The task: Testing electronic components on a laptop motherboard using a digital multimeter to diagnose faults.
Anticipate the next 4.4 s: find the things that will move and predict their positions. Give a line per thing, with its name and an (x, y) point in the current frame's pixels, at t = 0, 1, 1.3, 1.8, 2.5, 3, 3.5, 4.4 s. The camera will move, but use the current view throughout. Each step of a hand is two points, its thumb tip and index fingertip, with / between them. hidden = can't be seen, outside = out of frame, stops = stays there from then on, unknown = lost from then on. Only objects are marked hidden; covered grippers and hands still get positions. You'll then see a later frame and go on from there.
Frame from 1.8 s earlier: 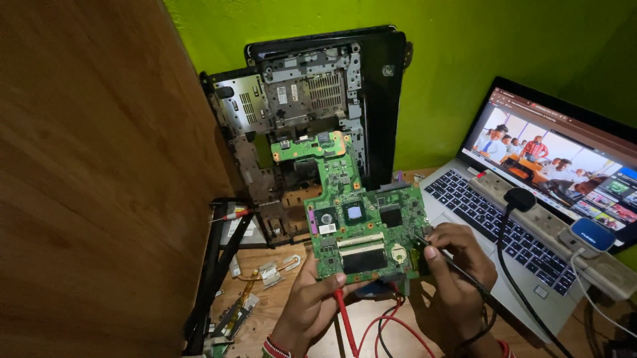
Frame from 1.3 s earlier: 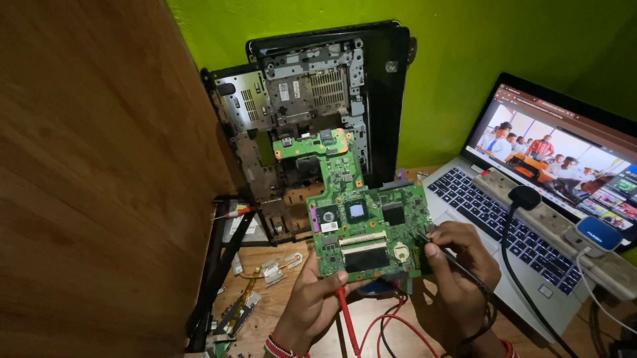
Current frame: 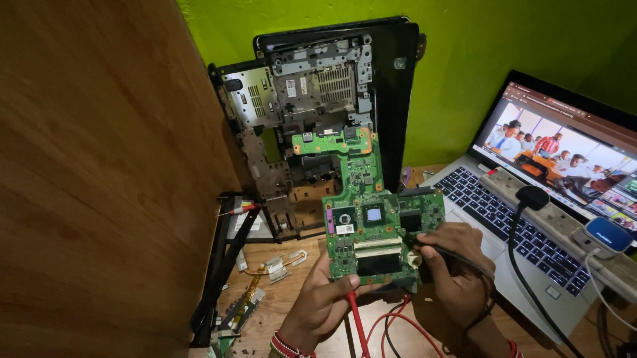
green laptop motherboard: (376, 215) (382, 218) (383, 219) (385, 221) (381, 217) (379, 217) (383, 217) (386, 223)
black multimeter probe: (443, 252) (446, 235) (447, 234) (449, 234) (454, 238) (459, 238) (467, 237) (473, 240)
left hand: (355, 273)/(335, 240) (360, 272)/(352, 236) (361, 274)/(353, 239) (364, 276)/(356, 239) (360, 273)/(343, 235) (356, 272)/(333, 238) (362, 274)/(342, 236) (365, 282)/(362, 243)
right hand: (428, 245)/(422, 240) (440, 232)/(426, 230) (438, 231)/(426, 229) (438, 231)/(426, 232) (444, 234)/(433, 231) (450, 233)/(437, 231) (458, 230)/(446, 229) (471, 231)/(459, 230)

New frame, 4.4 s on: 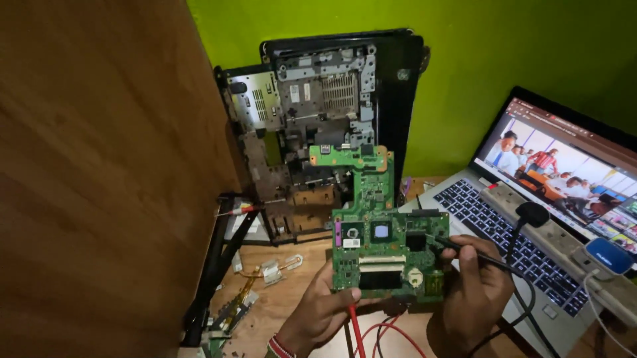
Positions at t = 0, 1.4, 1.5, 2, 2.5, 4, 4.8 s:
green laptop motherboard: (384, 232) (387, 231) (388, 230) (387, 232) (380, 228) (376, 229) (370, 225)
black multimeter probe: (470, 254) (468, 251) (471, 251) (486, 254) (485, 254) (483, 255) (480, 259)
left hand: (359, 290)/(359, 251) (366, 285)/(357, 251) (367, 286)/(364, 252) (364, 289)/(353, 256) (359, 284)/(345, 253) (358, 288)/(344, 248) (352, 285)/(328, 253)
right hand: (468, 244)/(456, 243) (459, 244)/(463, 238) (462, 244)/(467, 237) (476, 246)/(479, 238) (473, 245)/(479, 239) (474, 248)/(475, 242) (471, 251)/(470, 247)

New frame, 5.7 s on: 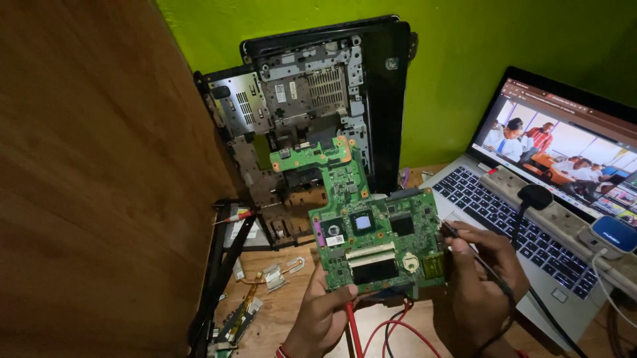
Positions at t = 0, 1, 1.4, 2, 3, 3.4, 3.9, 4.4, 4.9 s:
red multimeter probe: (353, 328) (354, 328) (353, 328) (356, 329) (363, 332) (365, 335) (366, 334) (367, 335) (362, 331)
left hand: (354, 286)/(337, 249) (352, 285)/(324, 263) (353, 286)/(336, 251) (354, 285)/(328, 257) (362, 288)/(349, 249) (359, 287)/(331, 253) (363, 290)/(339, 251) (366, 291)/(349, 250) (360, 287)/(341, 248)
right hand: (458, 240)/(458, 236) (454, 240)/(453, 237) (453, 240)/(453, 238) (454, 240)/(454, 240) (457, 240)/(459, 244) (457, 246)/(458, 245) (463, 248)/(464, 246) (462, 250)/(462, 247) (468, 250)/(466, 246)

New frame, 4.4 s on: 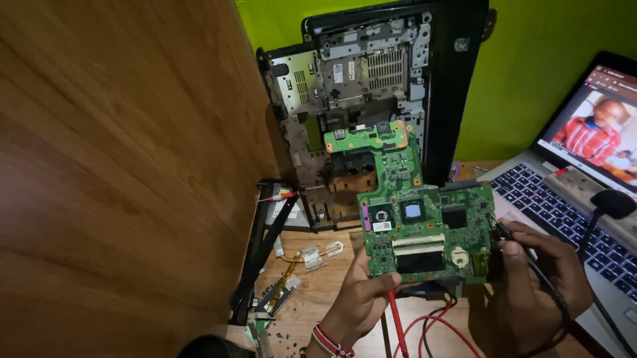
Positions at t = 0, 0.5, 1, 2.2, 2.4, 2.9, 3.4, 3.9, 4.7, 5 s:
green laptop motherboard: (416, 212) (411, 208) (381, 198) (365, 203) stops
black multimeter probe: (521, 251) (523, 253) (534, 255) (478, 253) stops
red multimeter probe: (397, 319) (392, 315) (383, 311) (395, 314) stops
left hand: (399, 276)/(384, 235) (394, 272)/(375, 233) (381, 266)/(370, 233) (394, 267)/(361, 260) (395, 267)/(360, 259) (396, 266)/(373, 270) (397, 266)/(374, 261) (395, 263)/(341, 252) (394, 263)/(340, 248) (397, 266)/(366, 249)
right hand: (511, 242)/(511, 240) (518, 243)/(516, 240) (529, 245)/(528, 239) (473, 248)/(470, 243) stops

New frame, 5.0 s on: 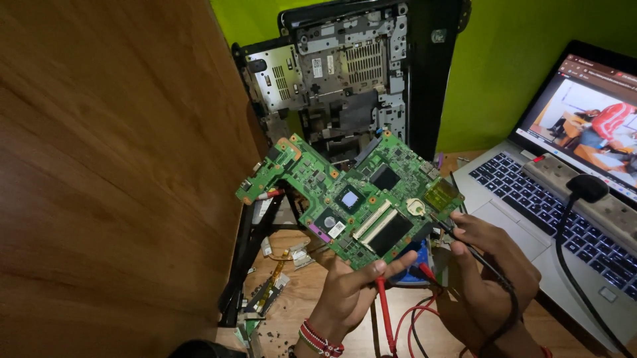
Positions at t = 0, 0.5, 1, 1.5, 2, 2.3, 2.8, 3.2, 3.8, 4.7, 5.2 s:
green laptop motherboard: (354, 200) (354, 200) (354, 200) (353, 199) (354, 201) (355, 200) (355, 200) (355, 201) (355, 201) (363, 203) (399, 216)
black multimeter probe: (463, 245) (463, 244) (462, 242) (461, 241) (461, 241) (461, 242) (460, 242) (458, 242) (457, 241) (492, 257) (495, 235)
red multimeter probe: (385, 308) (385, 309) (385, 309) (384, 307) (385, 309) (385, 308) (386, 308) (386, 308) (386, 307) (377, 312) (376, 319)
left hand: (385, 261)/(355, 246) (383, 259)/(336, 245) (383, 260)/(347, 237) (383, 261)/(348, 237) (384, 261)/(354, 241) (383, 261)/(344, 236) (383, 262)/(361, 225) (383, 261)/(342, 235) (383, 260)/(353, 223) (380, 265)/(337, 233) (382, 275)/(376, 264)
right hand: (457, 239)/(453, 233) (455, 238)/(452, 233) (453, 237)/(452, 231) (453, 237)/(451, 230) (453, 236)/(452, 232) (452, 237)/(452, 231) (450, 237)/(450, 232) (448, 238)/(449, 232) (448, 239)/(448, 231) (485, 247)/(478, 240) (498, 212)/(465, 215)

